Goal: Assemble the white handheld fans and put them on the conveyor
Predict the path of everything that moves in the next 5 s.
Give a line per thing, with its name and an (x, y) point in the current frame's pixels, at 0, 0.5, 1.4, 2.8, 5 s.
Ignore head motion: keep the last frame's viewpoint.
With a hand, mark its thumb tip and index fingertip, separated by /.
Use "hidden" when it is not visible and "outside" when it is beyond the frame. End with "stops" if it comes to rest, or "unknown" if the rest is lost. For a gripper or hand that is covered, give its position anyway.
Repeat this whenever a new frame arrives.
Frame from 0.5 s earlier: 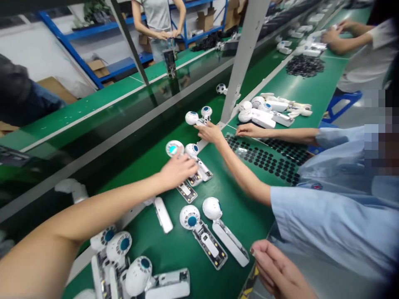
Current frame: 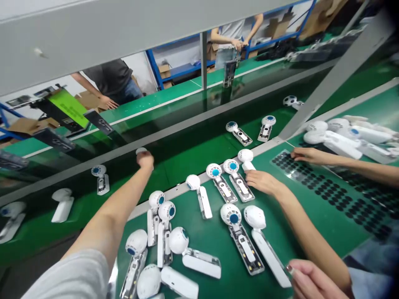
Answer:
white charging cable: (289, 272) (253, 247) outside outside outside
white handheld fan: (143, 154) (145, 174) (158, 279) (185, 281) (224, 190)
white handheld fan: (100, 179) (100, 179) (100, 179) (100, 179) (177, 246)
right hand: (244, 173)/(251, 175) (254, 240)/(256, 251) (183, 289)/outside (198, 291)/outside (200, 254)/(202, 258)

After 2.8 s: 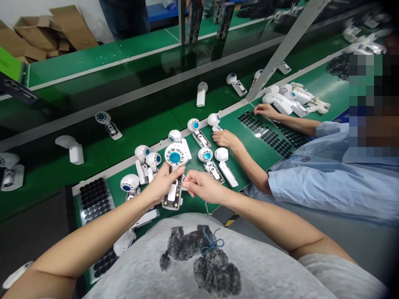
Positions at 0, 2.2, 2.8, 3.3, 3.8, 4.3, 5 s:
white charging cable: (206, 208) (208, 190) (211, 201) (239, 181) (230, 173) (221, 165) (224, 186)
white handheld fan: (175, 173) (201, 118) hidden hidden hidden hidden hidden
white handheld fan: (108, 125) (169, 152) (181, 166) (203, 121) (216, 121) stops
white handheld fan: (70, 149) (70, 149) (70, 149) (70, 149) (70, 149) (138, 113) (185, 146)
left hand: (185, 166)/(183, 162) (181, 140)/(183, 140) (192, 158)/(190, 151) (208, 117)/(206, 117) (171, 98)/(168, 98) (145, 107)/(143, 111) (195, 135)/(198, 134)
right hand: (184, 183)/(187, 187) (185, 160)/(186, 163) (188, 173)/(190, 178) (232, 156)/(233, 165) unknown

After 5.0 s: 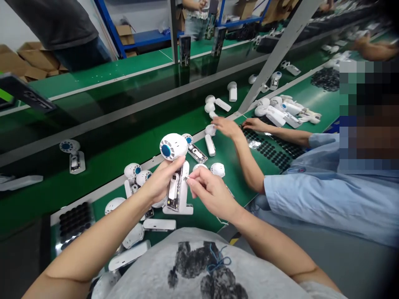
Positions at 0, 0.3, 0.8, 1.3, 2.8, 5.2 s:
white charging cable: (221, 220) (222, 228) (218, 227) (248, 215) (206, 204) hidden
white handheld fan: (175, 170) (183, 183) (183, 183) (156, 148) hidden hidden
white handheld fan: (74, 155) (74, 155) (74, 155) (74, 155) (150, 152) (202, 137)
white handheld fan: hidden hidden hidden hidden (25, 153) (106, 134)
left hand: (185, 157)/(189, 155) (196, 176)/(196, 165) (197, 176)/(195, 167) (172, 144)/(168, 143) (159, 138)/(162, 147) (110, 128)/(116, 131)
right hand: (190, 181)/(190, 184) (194, 192)/(197, 196) (193, 193)/(195, 196) (228, 177)/(231, 184) (185, 170)/(184, 175) unknown

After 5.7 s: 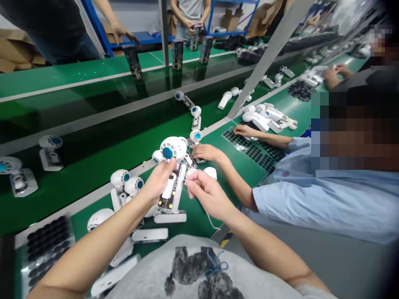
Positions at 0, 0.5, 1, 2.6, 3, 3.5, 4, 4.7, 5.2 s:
white charging cable: (210, 221) (216, 244) (220, 242) hidden (222, 227) (229, 235) (232, 237) (247, 213) (225, 177)
white handheld fan: (171, 172) (182, 192) (192, 198) (206, 141) hidden hidden hidden hidden hidden
white handheld fan: (51, 153) (51, 153) (51, 153) (133, 141) (178, 177) (194, 189) (193, 188) (184, 154) (203, 146)
left hand: (175, 157)/(182, 158) (189, 175)/(191, 170) (197, 183)/(196, 175) (138, 135)/(141, 140) (188, 165)/(188, 161) (204, 176)/(203, 170) (206, 178)/(203, 171) (194, 147)/(191, 146) (199, 134)/(193, 130)
right hand: (187, 182)/(188, 186) (193, 200)/(195, 206) (197, 202)/(201, 207) unknown

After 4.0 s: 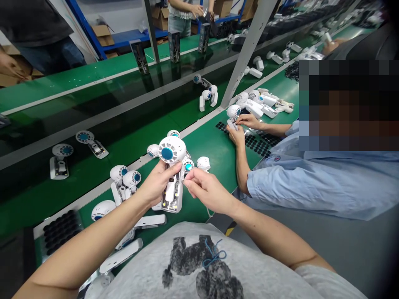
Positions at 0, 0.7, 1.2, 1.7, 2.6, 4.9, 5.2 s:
white charging cable: (208, 213) (228, 193) (209, 163) (208, 175) (206, 207) (200, 175) (192, 184)
white handheld fan: (172, 173) (172, 146) (193, 137) hidden hidden hidden hidden
white handheld fan: (91, 144) (91, 144) (91, 144) (110, 128) (159, 162) (173, 150) (173, 150)
white handheld fan: (60, 161) (60, 161) (60, 161) (60, 161) (60, 161) (122, 124) (137, 142)
left hand: (184, 163)/(184, 158) (181, 138)/(180, 137) (189, 126)/(183, 123) (117, 128)/(118, 131) (178, 152)/(180, 146) (131, 124)/(126, 123) (144, 135)/(149, 142)
right hand: (186, 182)/(188, 186) (221, 164)/(223, 171) (204, 141)/(203, 152) unknown

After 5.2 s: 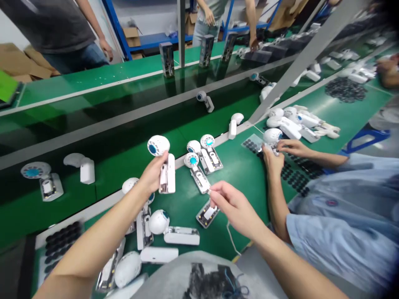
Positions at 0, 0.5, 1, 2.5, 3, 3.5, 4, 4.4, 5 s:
white charging cable: (232, 239) (242, 293) outside (250, 272) (243, 244) (239, 240) (242, 281) outside (249, 293)
white handheld fan: (163, 164) (188, 232) (195, 261) (182, 164) (203, 162) stops
white handheld fan: (82, 167) (82, 167) (82, 167) (82, 167) (127, 148) (156, 136) (186, 201) (196, 224) (163, 182)
left hand: (167, 151)/(171, 159) (198, 205)/(195, 192) (202, 232)/(198, 208) (188, 158)/(186, 157) unknown
right hand: (211, 192)/(210, 197) (202, 228)/(205, 234) (201, 253)/(206, 259) (230, 226)/(235, 233) (231, 204)/(232, 215) (226, 200)/(229, 211) (207, 216)/(207, 222) (208, 236)/(213, 247) (220, 238)/(228, 243)

